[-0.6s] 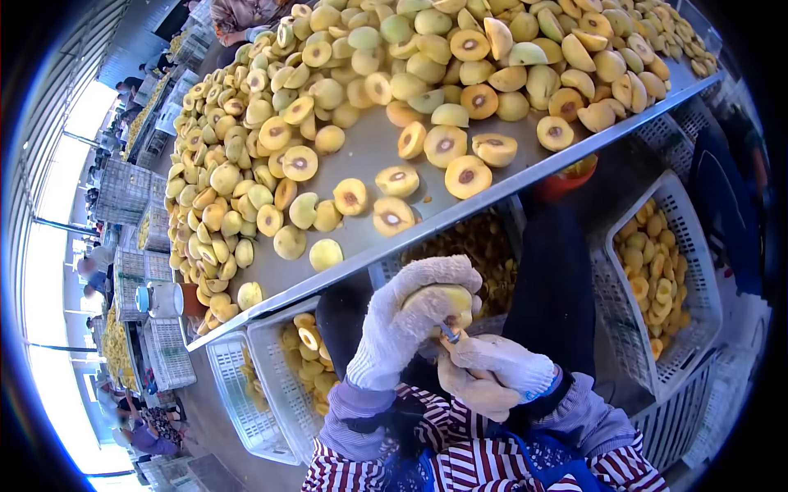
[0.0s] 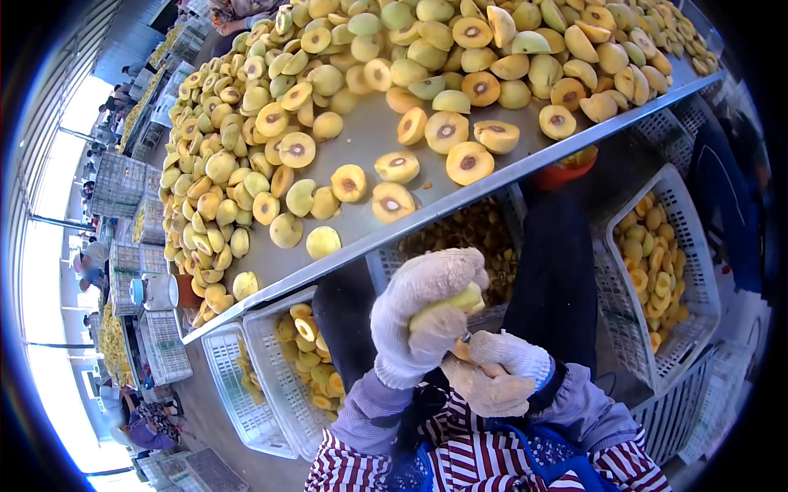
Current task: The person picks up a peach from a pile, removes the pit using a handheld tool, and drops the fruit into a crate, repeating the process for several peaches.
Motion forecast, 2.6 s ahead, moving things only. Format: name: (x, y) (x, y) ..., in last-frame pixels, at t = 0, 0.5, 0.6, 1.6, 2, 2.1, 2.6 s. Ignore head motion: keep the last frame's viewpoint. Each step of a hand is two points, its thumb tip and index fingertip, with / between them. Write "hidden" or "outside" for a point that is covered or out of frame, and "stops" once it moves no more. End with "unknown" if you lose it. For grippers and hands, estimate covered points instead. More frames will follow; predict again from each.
metal loop pitting tool: (459, 347) (454, 308) (445, 313) (445, 302) (449, 308) (447, 309) (448, 351)
yellow-green peach half: (448, 305) (276, 315) hidden hidden hidden hidden hidden
yellow-orange peach half: (348, 183) (348, 183) (348, 183) (405, 273) (430, 291) (433, 293) (455, 318)
left hand: (454, 304)/(475, 269) (280, 302)/(264, 288) (294, 288)/(277, 271) (366, 255)/(400, 229) (395, 278)/(419, 248) (399, 280)/(418, 249) (421, 272)/(461, 259)
right hand: (468, 324)/(508, 379) (467, 319)/(475, 377) (456, 324)/(462, 374) (435, 330)/(429, 323) (433, 336)/(444, 324) (433, 339)/(440, 331) (448, 374)/(468, 411)

